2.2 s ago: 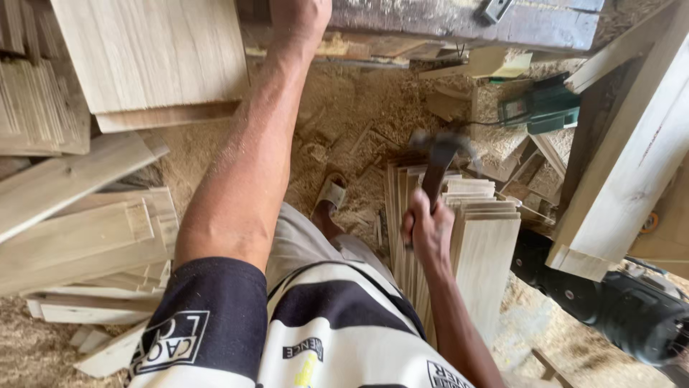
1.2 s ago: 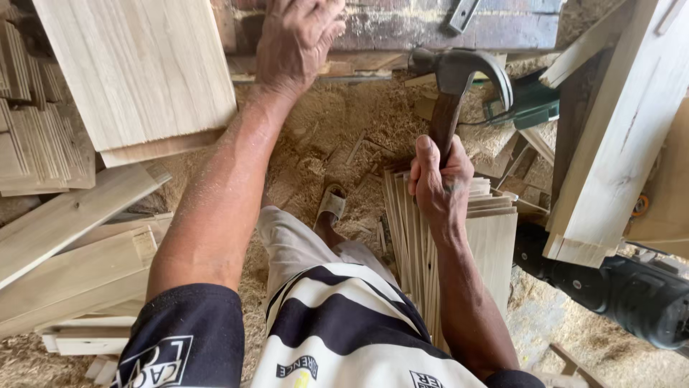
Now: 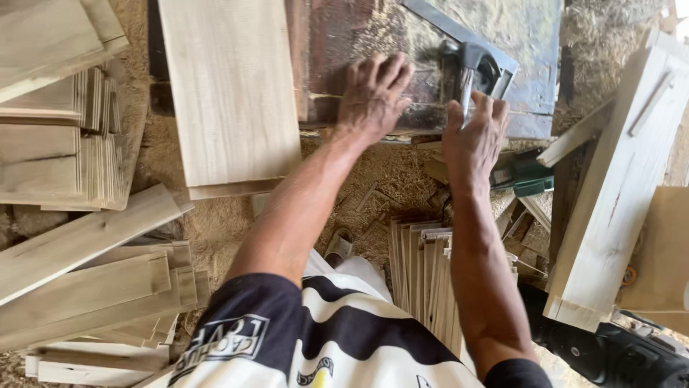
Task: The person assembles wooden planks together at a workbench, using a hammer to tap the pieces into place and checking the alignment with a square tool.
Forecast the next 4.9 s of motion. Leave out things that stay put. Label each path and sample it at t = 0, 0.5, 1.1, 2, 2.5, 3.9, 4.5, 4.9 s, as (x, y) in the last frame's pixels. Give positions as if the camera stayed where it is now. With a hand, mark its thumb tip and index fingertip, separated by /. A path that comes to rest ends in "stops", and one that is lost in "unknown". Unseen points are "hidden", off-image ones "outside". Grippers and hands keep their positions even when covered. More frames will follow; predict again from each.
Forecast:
claw hammer with dark wooden handle: (465, 86) (457, 102) stops
wide pale wooden plank with notched ends: (231, 86) (246, 35) (210, 49) (217, 2) outside outside outside outside
left hand: (404, 99)/(408, 65) (246, 139)/(199, 91) (84, 158)/(101, 160) (45, 22)/(54, 29) outside outside outside outside
right hand: (456, 107)/(467, 105) (408, 74)/(417, 62) (198, 54)/(202, 49) outside outside outside outside outside

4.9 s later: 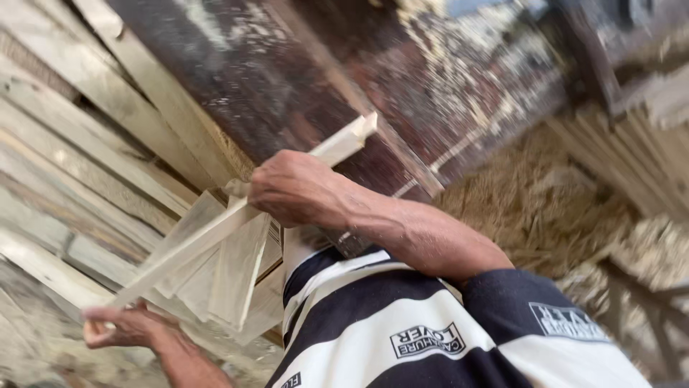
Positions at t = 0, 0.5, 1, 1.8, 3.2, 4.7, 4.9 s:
wide pale wooden plank with notched ends: (231, 218) (293, 208) (309, 203) (317, 211) (258, 99) (139, 34) (192, 133)
left hand: (90, 312)/(102, 307) (130, 288)/(171, 291) (183, 277)/(194, 287) (186, 279)/(190, 282) (181, 186)/(146, 188) (66, 135)/(52, 134) (94, 208)/(90, 207)
right hand: (267, 195)/(269, 187) (313, 204)/(297, 182) (363, 205)/(364, 191) (402, 162)/(422, 166) outside outside (205, 142)/(213, 75)

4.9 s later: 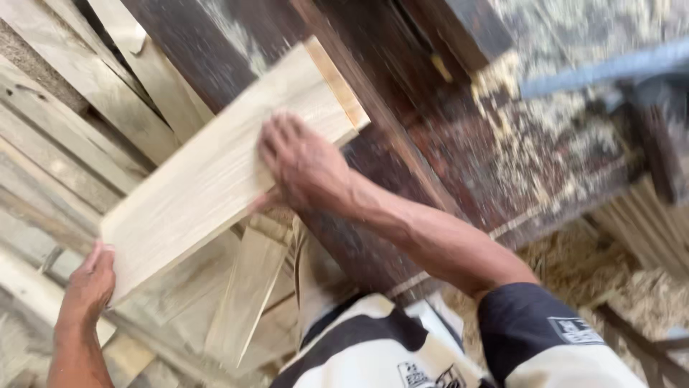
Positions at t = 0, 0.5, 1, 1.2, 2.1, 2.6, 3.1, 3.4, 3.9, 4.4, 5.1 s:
wide pale wooden plank with notched ends: (228, 172) (323, 254) (367, 221) (377, 222) (366, 225) (365, 223) (369, 229) (338, 210) (321, 214) (316, 205) (353, 206)
left hand: (110, 243)/(103, 238) (214, 275)/(220, 285) (310, 243)/(277, 216) (333, 239)/(305, 215) (412, 202)/(389, 170) (410, 202)/(383, 167) (405, 226)/(372, 178) (293, 289)/(300, 252) (254, 302)/(276, 259) (246, 285)/(274, 240) (304, 273)/(321, 243)
right hand: (255, 194)/(270, 126) (345, 269)/(353, 271) (466, 223)/(476, 214) (466, 222)/(481, 223) (464, 200)/(479, 211) (507, 218)/(508, 215) (500, 248)/(504, 242) (486, 244)/(483, 230) (465, 252)/(460, 240) (459, 247)/(455, 240) (619, 149)/(659, 143)

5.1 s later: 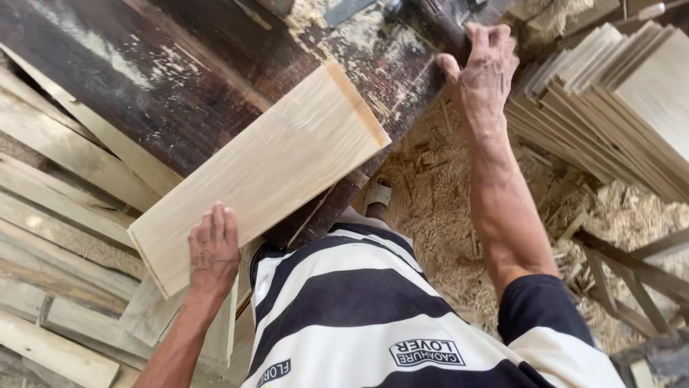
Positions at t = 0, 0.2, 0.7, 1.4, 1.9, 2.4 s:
claw hammer with dark wooden handle: (439, 22) (435, 24) (483, 109) (457, 65) (456, 67) (441, 44)
left hand: (224, 241)/(228, 209) (263, 238)/(250, 198) (417, 125)/(391, 58) (411, 123)/(391, 57) (409, 115)/(390, 49) (244, 222)/(200, 245)
right hand: (445, 52)/(472, 36) (438, 61)/(455, 59) (462, 134)/(470, 130) (460, 94)/(469, 102) (454, 83)/(468, 84) (374, 142)/(372, 111)

